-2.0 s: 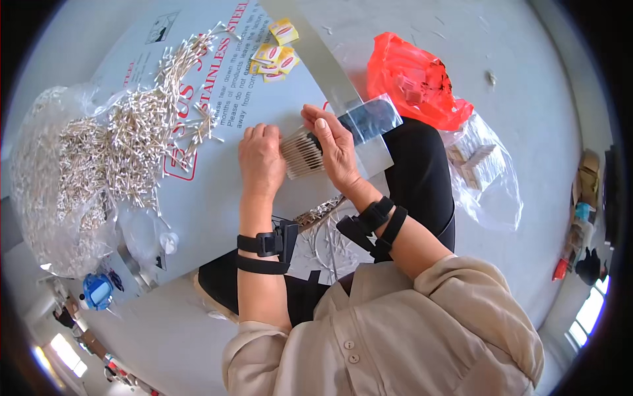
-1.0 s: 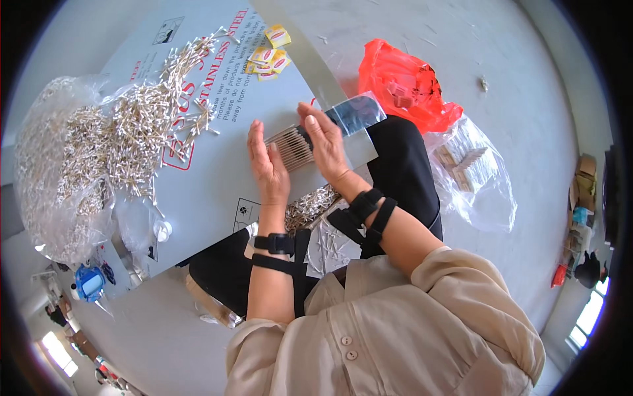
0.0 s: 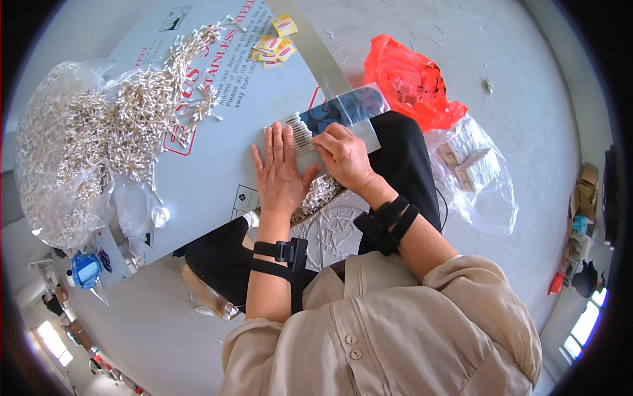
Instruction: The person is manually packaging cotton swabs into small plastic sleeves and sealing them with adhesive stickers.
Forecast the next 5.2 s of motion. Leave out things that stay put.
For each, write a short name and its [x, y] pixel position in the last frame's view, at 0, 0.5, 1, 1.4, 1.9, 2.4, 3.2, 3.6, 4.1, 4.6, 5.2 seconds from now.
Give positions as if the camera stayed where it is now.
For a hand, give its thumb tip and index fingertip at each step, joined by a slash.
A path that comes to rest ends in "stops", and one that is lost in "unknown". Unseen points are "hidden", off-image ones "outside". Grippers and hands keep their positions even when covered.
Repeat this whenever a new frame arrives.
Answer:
bundle of cotton swabs: [291, 138] [291, 137] [291, 138] [292, 138] [292, 138] [292, 139] [292, 141] [291, 146] [287, 144] [309, 126] [315, 124]
small bunch of a few cotton swabs: hidden hidden hidden hidden hidden [285, 121] [279, 123] [261, 102] stops
right hand: [318, 147]/[320, 144] [321, 148]/[320, 143] [320, 146]/[317, 142] [319, 144]/[314, 134] [317, 141]/[313, 133] [315, 133]/[310, 128] [295, 116]/[296, 113] [293, 89]/[290, 84] [309, 126]/[303, 109] [326, 101]/[317, 92] [336, 95]/[320, 84]

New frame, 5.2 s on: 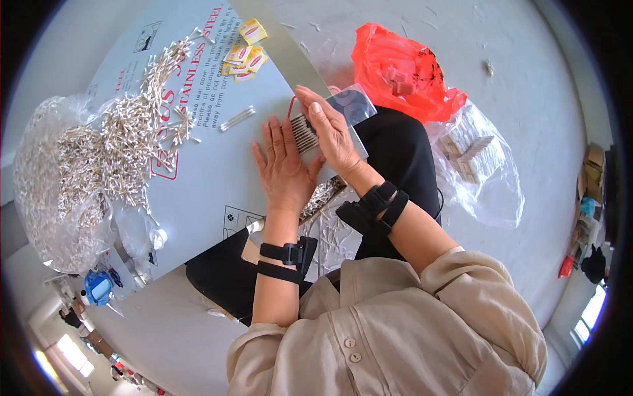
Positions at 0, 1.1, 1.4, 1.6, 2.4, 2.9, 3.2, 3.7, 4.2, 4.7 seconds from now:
bundle of cotton swabs: [296, 136] [293, 136] [295, 137] [298, 135] [300, 134] [308, 135] [309, 133] [311, 126] [319, 127] [309, 128]
clear plastic sleeve: [353, 105] [353, 105] [353, 105] [332, 116] [354, 101] [349, 100] stops
left hand: [319, 151]/[284, 118] [257, 132]/[242, 114] [263, 134]/[245, 113] [313, 148]/[280, 116] [317, 153]/[291, 120] [321, 156]/[304, 118] [321, 151]/[304, 115] [320, 138]/[305, 109] [325, 140]/[311, 108] [299, 126]/[272, 105]
right hand: [313, 104]/[298, 91] [312, 105]/[298, 90] [328, 96]/[306, 87] [332, 105]/[331, 97] [328, 125]/[332, 125] [330, 123]/[338, 122] [329, 123]/[335, 123] [330, 124]/[338, 121] [330, 121]/[336, 122] [324, 127]/[334, 122]

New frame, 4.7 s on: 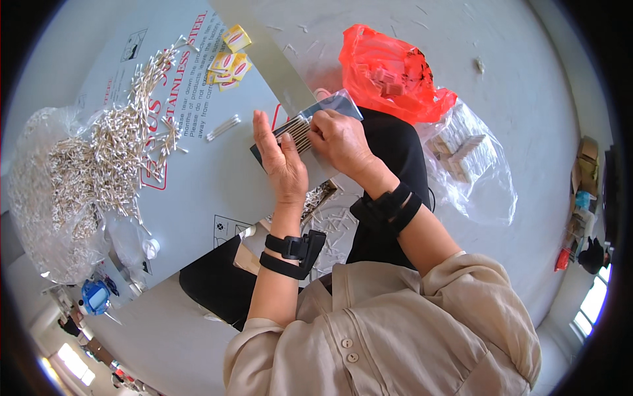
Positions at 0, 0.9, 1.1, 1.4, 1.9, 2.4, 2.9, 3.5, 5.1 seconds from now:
left hand: [285, 135]/[258, 113] [283, 125]/[285, 122] [283, 125]/[285, 122] [285, 123]/[287, 121] [282, 125]/[286, 121] [284, 124]/[286, 121] [270, 131]/[255, 114] [314, 153]/[287, 119] [313, 149]/[313, 130]
right hand: [311, 133]/[321, 128] [306, 129]/[313, 128] [309, 128]/[315, 130] [308, 128]/[314, 130] [308, 128]/[314, 130] [311, 123]/[315, 120] [315, 112]/[306, 101] [307, 133]/[312, 130] [321, 122]/[324, 119]

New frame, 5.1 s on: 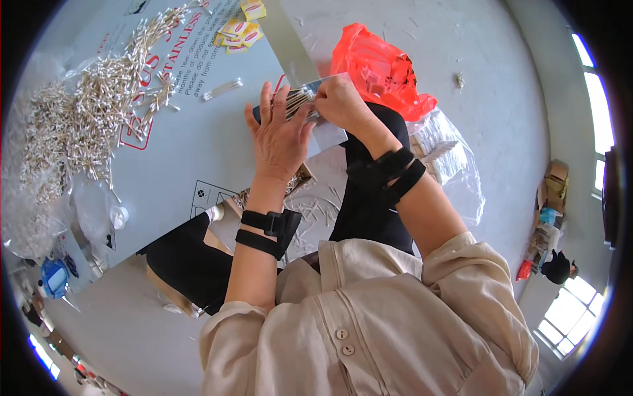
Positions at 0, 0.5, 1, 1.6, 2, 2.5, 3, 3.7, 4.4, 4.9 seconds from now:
clear plastic sleeve: [329, 86] [340, 84] [338, 84] [338, 86] [338, 85] [337, 85] [335, 85] [319, 96] [321, 99] [316, 99]
left hand: [306, 124]/[309, 106] [300, 127]/[299, 98] [293, 115]/[283, 87] [307, 119]/[289, 81] [283, 91]/[259, 70] [274, 103]/[252, 85] [308, 133]/[293, 98] [312, 132]/[293, 94] [320, 129]/[299, 86] [318, 133]/[294, 91]
right hand: [316, 100]/[318, 99] [308, 101]/[313, 98] [304, 103]/[313, 105] [306, 104]/[312, 108] [307, 106]/[314, 107] [306, 106]/[313, 110] [307, 105]/[314, 110] [328, 98]/[326, 85] [336, 88]/[331, 94] [321, 93]/[320, 92]

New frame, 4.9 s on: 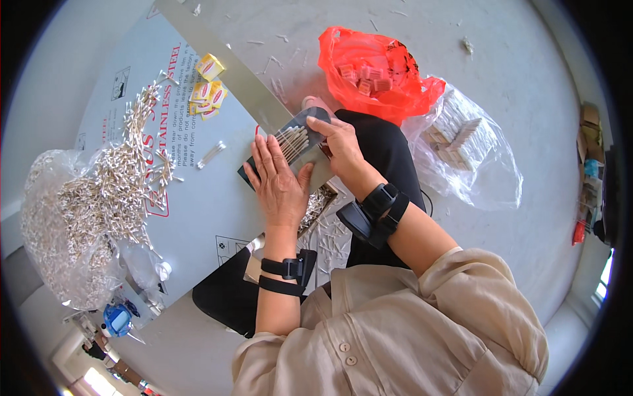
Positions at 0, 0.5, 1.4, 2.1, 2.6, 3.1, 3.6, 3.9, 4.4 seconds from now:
left hand: [314, 165]/[276, 134] [308, 164]/[270, 134] [320, 156]/[284, 124] [288, 166]/[246, 146] [312, 175]/[263, 155] [303, 164]/[257, 144] [304, 164]/[257, 145] [315, 168]/[265, 149] [308, 163]/[260, 146]

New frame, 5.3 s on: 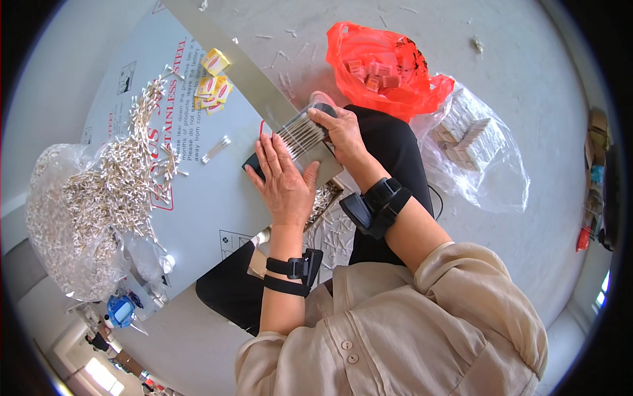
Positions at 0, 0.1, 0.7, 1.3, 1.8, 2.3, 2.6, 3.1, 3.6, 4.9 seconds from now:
left hand: [316, 161]/[272, 136] [314, 159]/[267, 135] [319, 161]/[278, 133] [323, 158]/[288, 125] [303, 152]/[262, 130] unknown
right hand: [310, 109]/[311, 113] [310, 109]/[311, 114] [309, 110]/[309, 111] [309, 112]/[309, 113] [345, 94]/[338, 84] [323, 97]/[306, 92] [324, 99]/[307, 93] [340, 101]/[337, 93] [315, 118]/[319, 126] [306, 114]/[310, 115]

